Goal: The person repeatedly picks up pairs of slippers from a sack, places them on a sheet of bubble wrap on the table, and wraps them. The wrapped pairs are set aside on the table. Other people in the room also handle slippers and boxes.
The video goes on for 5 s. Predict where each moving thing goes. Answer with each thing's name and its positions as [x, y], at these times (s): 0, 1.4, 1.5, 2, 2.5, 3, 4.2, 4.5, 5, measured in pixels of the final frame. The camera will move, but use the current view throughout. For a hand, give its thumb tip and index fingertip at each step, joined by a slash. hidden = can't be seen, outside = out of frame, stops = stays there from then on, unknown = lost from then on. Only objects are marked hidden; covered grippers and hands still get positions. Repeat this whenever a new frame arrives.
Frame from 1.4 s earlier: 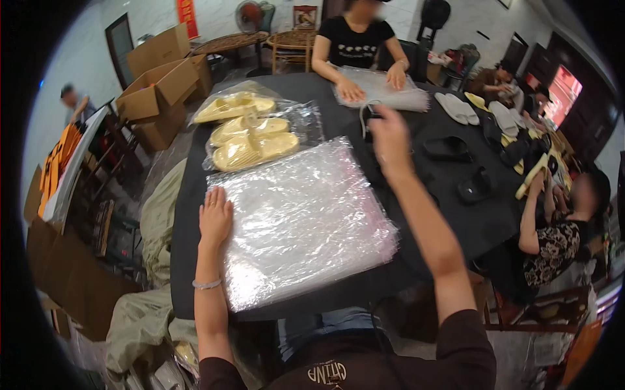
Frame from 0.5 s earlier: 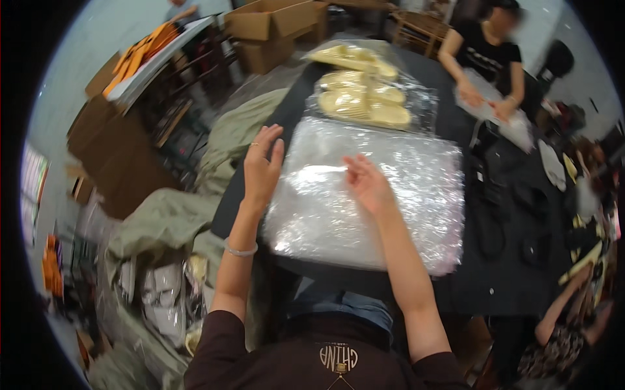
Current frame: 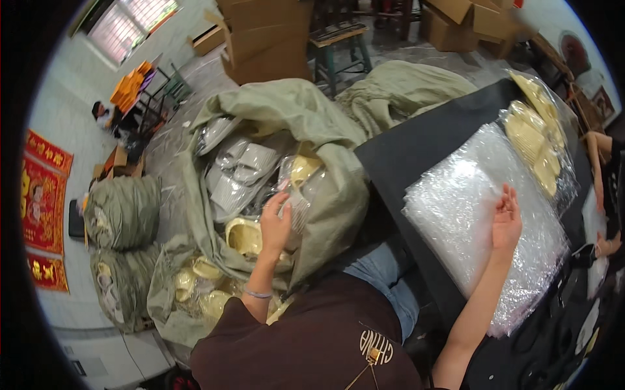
pair of yellow slippers: [248, 239] [474, 150] [531, 175] [513, 238] [507, 237] [506, 226] [502, 220] [497, 227] [502, 228]
clear plastic bag: [252, 237] [475, 179] [532, 188] [517, 243] [517, 244] [519, 242] [520, 236] [515, 238] [521, 240]
left hand: [285, 202]/[283, 193] [491, 79]/[482, 61] [571, 157]/[558, 134] [519, 155]/[517, 146] [466, 194]/[456, 193] [464, 170]/[451, 171] [489, 134]/[486, 136] [487, 134]/[484, 136] [487, 137]/[480, 141]
right hand: [514, 200]/[511, 188] [569, 226]/[550, 182] [571, 265]/[568, 221] [556, 283]/[564, 279] [565, 269]/[563, 262] [561, 313]/[542, 308] [583, 240]/[575, 245] [588, 254]/[574, 248] [576, 285]/[561, 283]

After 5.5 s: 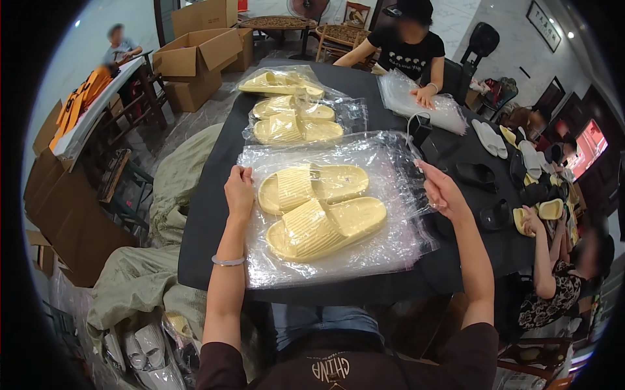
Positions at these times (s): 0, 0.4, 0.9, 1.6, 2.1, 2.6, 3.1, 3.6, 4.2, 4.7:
pair of yellow slippers: [318, 210] [318, 209] [323, 211] [385, 199] [429, 128] [302, 210] [373, 202] stops
clear plastic bag: [334, 203] [324, 203] [326, 206] [317, 214] [337, 221] [337, 221] [337, 221] [337, 221] [312, 213] [322, 208]
left hand: [248, 167]/[246, 173] [251, 166]/[252, 171] [253, 167]/[252, 172] [302, 202]/[292, 176] [304, 207]/[287, 172] [292, 201]/[288, 178] [291, 196]/[287, 175] [246, 227]/[236, 235] [262, 258]/[259, 267] [254, 260]/[247, 258]
right hand: [429, 171]/[414, 170] [380, 206]/[360, 195] [331, 215]/[320, 204] [399, 200]/[392, 192] [432, 108]/[427, 118] [301, 196]/[308, 201] [369, 185]/[378, 191] stops

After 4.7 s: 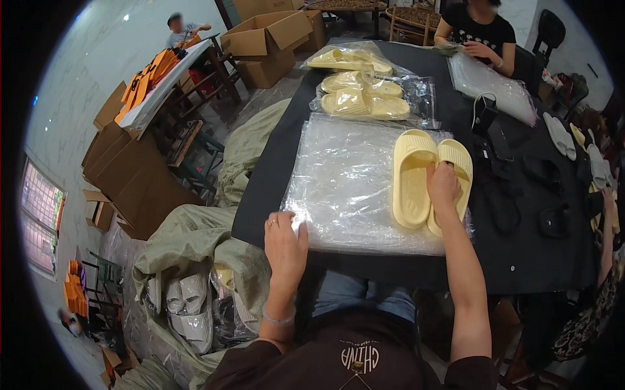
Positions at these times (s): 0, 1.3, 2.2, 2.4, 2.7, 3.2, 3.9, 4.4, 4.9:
pair of yellow slippers: [432, 181] [373, 207] [552, 206] stops
pair of light gray slippers: [189, 309] [189, 309] [189, 309] [189, 309] [189, 309] [192, 313] [173, 296] [223, 145] [373, 187]
clear plastic bag: [189, 309] [189, 309] [189, 309] [189, 309] [189, 309] [192, 313] [173, 296] [233, 143] [386, 190]
left hand: [304, 222]/[297, 219] [330, 209]/[325, 188] [333, 206]/[323, 183] [335, 205]/[323, 182] [320, 209]/[311, 191] [191, 313]/[196, 323] [174, 303]/[178, 303] [165, 251]/[167, 237] [295, 199]/[286, 177]
right hand: [430, 165]/[439, 170] [369, 198]/[378, 202] [538, 137]/[537, 132] [399, 126]/[398, 120] [349, 164]/[350, 151] [353, 162]/[351, 148] [353, 164]/[354, 149] [363, 146]/[359, 142] [450, 159]/[450, 154]

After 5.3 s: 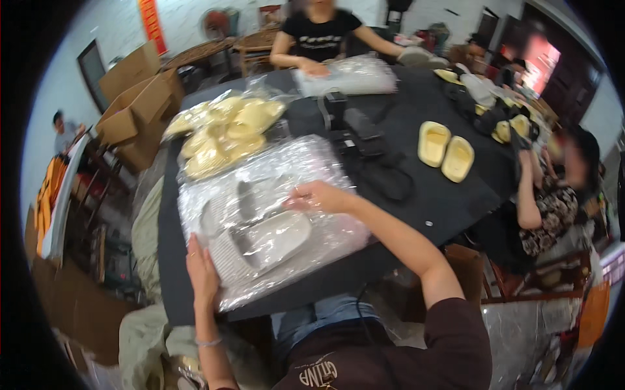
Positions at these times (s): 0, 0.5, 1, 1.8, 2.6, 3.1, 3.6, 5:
pair of light gray slippers: [256, 229] [250, 231] [261, 226] [261, 226] [261, 226] [261, 226] [261, 226] [373, 132]
clear plastic bag: [269, 224] [270, 223] [277, 219] [277, 219] [277, 219] [281, 220] hidden [277, 221]
right hand: [294, 212]/[290, 206] [251, 232]/[246, 222] [335, 188]/[329, 179] [527, 191]/[530, 187] [394, 166]/[390, 165] [322, 217]/[317, 208] [281, 238]/[264, 207] [375, 132]/[384, 129]

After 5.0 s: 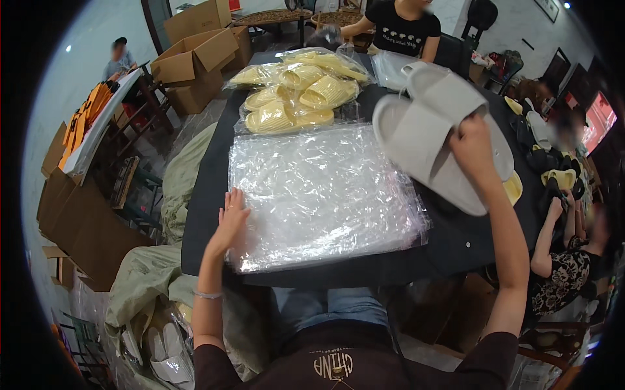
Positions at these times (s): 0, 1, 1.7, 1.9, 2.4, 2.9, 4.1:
pair of light gray slippers: [444, 136] [323, 195] [322, 196] [330, 197] stops
left hand: [246, 212]/[239, 193] [242, 215]/[235, 192] [227, 152]/[219, 149] [233, 152]/[223, 143] [219, 154]/[216, 152] [212, 155]/[208, 157] [229, 153]/[228, 153]
right hand: [447, 137]/[455, 137] [310, 187]/[317, 182] [306, 194]/[311, 185] [407, 184]/[402, 182] [482, 192]/[475, 191] [548, 178]/[548, 176] [374, 144]/[376, 134]

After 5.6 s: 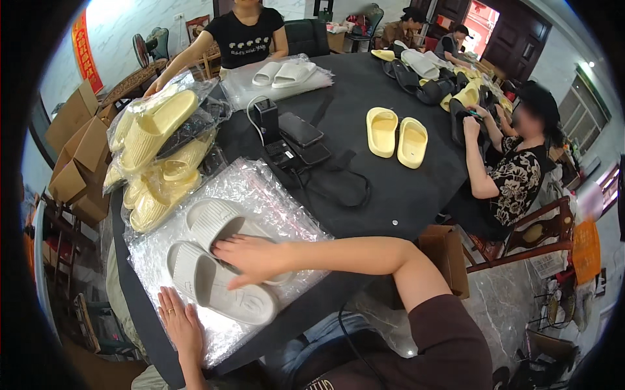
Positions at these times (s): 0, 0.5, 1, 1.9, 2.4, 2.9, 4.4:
pair of light gray slippers: [228, 261] [232, 245] [212, 283] [208, 302] [208, 302] [213, 301] [241, 266]
right hand: [229, 279]/[222, 251] [220, 246]/[225, 235] [200, 287]/[201, 275] [470, 158]/[459, 160] [288, 246]/[279, 238] [210, 313]/[201, 297] [227, 274]/[226, 255]

